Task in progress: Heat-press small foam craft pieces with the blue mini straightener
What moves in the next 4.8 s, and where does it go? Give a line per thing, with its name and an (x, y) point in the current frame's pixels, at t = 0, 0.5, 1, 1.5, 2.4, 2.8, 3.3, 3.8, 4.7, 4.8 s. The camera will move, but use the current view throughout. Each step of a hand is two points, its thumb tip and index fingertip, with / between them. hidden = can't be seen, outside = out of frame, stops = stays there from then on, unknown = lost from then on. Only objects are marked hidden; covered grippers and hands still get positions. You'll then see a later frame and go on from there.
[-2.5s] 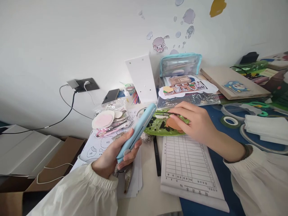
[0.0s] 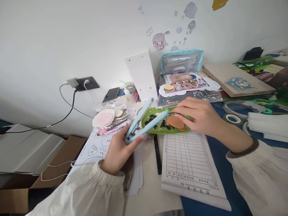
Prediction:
blue mini straightener: (145, 122) (142, 119) (140, 118) (141, 118) (144, 121) (146, 121) (146, 121) (142, 118) stops
dark metal tweezers: (180, 115) (171, 124) (171, 123) (170, 122) (164, 118) (168, 119) (167, 119) (167, 116) (165, 121) (166, 122)
tiny black foam dot: hidden hidden hidden hidden hidden hidden (152, 121) (148, 117) stops
left hand: (144, 135)/(139, 133) (141, 130)/(136, 132) (141, 131)/(136, 133) (142, 131)/(136, 133) (138, 134)/(131, 130) (137, 133)/(132, 132) (138, 134)/(133, 132) (135, 131)/(129, 129) stops
right hand: (179, 113)/(173, 116) (171, 122)/(169, 124) (172, 123)/(169, 123) (171, 123)/(169, 122) (172, 120)/(169, 119) (172, 119)/(167, 118) (171, 120)/(166, 120) (174, 118)/(168, 118) (166, 126)/(164, 126) (166, 125)/(163, 126)

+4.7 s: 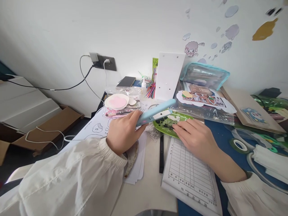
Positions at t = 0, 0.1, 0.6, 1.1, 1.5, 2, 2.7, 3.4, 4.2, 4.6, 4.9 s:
dark metal tweezers: (178, 125) (178, 125) (182, 121) (181, 123) (183, 124) (185, 123) (180, 123) (178, 122) stops
tiny black foam dot: hidden hidden (168, 117) (168, 118) (168, 117) (169, 116) (165, 110) (167, 112) stops
right hand: (179, 129)/(175, 129) (178, 128)/(174, 129) (186, 125)/(184, 123) (184, 126)/(181, 123) (184, 125)/(180, 124) (186, 123)/(182, 124) (180, 128)/(178, 127) stops

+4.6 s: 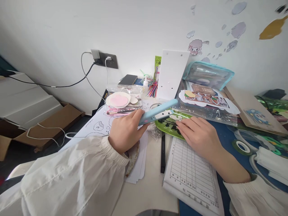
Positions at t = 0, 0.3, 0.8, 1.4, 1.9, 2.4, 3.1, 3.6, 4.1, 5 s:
blue mini straightener: (157, 112) (157, 112) (160, 115) (159, 115) (160, 115) (170, 125) (170, 129) (170, 128) (170, 129) (168, 128)
dark metal tweezers: (180, 122) (180, 122) (181, 121) (185, 121) (201, 111) (204, 113) (209, 117) (224, 130) (213, 137) (208, 137)
tiny black foam dot: (163, 113) (163, 113) (165, 117) (164, 117) (166, 118) (177, 128) hidden hidden hidden hidden
tiny black foam dot: (169, 112) (169, 112) hidden hidden (174, 117) (185, 129) hidden hidden hidden hidden
tiny black foam dot: hidden hidden (170, 117) (169, 116) (171, 117) (182, 128) hidden hidden hidden hidden
left hand: (147, 122)/(141, 119) (147, 123)/(141, 119) (149, 124)/(143, 121) (148, 125)/(143, 121) (150, 125)/(144, 121) (157, 134)/(156, 123) (159, 136)/(156, 128) (157, 135)/(155, 122) stops
right hand: (181, 126)/(179, 125) (182, 127)/(179, 126) (187, 126)/(184, 123) (188, 125)/(186, 121) (198, 115)/(194, 118) unknown

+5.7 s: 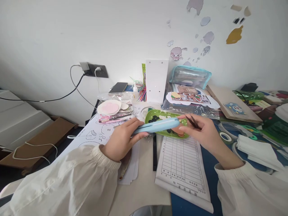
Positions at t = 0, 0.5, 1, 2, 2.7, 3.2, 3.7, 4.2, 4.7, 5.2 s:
blue mini straightener: (155, 126) (152, 131) (156, 133) hidden (151, 123) (151, 122) (152, 122) (151, 123) (152, 123) (144, 113)
dark metal tweezers: (193, 122) (188, 113) (186, 117) (199, 107) (186, 117) (183, 121) (183, 126) (180, 126) (180, 125) (178, 121)
left hand: (147, 132)/(144, 127) (145, 130)/(145, 142) (150, 134)/(143, 147) unknown
right hand: (178, 126)/(177, 120) (181, 113)/(186, 130) (174, 119)/(184, 133) (195, 106)/(195, 122) (185, 118)/(185, 120) (183, 122)/(178, 120) (182, 126)/(175, 123) (180, 126)/(173, 124) (178, 126)/(172, 124) (182, 123)/(177, 121)

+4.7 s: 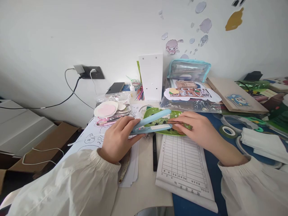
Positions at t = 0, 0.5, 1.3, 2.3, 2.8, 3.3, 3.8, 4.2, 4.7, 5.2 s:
blue mini straightener: (150, 123) (141, 113) (138, 110) (139, 112) (139, 111) (142, 117) (141, 120) (142, 122) (141, 120) (144, 117)
dark metal tweezers: (179, 123) (177, 119) (161, 120) (159, 120) (165, 118) (180, 110) (169, 119) (169, 122) (177, 139) (178, 150)
left hand: (143, 132)/(139, 122) (136, 122)/(131, 116) (132, 117)/(135, 126) (135, 119)/(137, 126) (135, 119)/(136, 125) (139, 128)/(133, 118) (138, 128)/(134, 120) (138, 128)/(136, 122) (136, 127)/(134, 120) (139, 125)/(136, 120)
right hand: (178, 124)/(171, 122) (182, 121)/(177, 119) (169, 121)/(164, 120) (166, 120)/(163, 120) (169, 118)/(166, 119) (187, 114)/(184, 111) (177, 125)/(173, 123) (176, 125)/(171, 123) (176, 138)/(175, 139) (146, 130)/(137, 129)

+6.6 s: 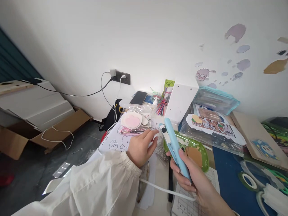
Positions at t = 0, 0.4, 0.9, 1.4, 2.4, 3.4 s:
black foam disc: (164, 130) (163, 130) (160, 131) (159, 136) stops
left hand: (156, 138)/(159, 133) (157, 138)/(161, 131) (155, 131)/(155, 135) (159, 135)/(159, 140) (160, 135)/(156, 138) (161, 138)/(156, 141)

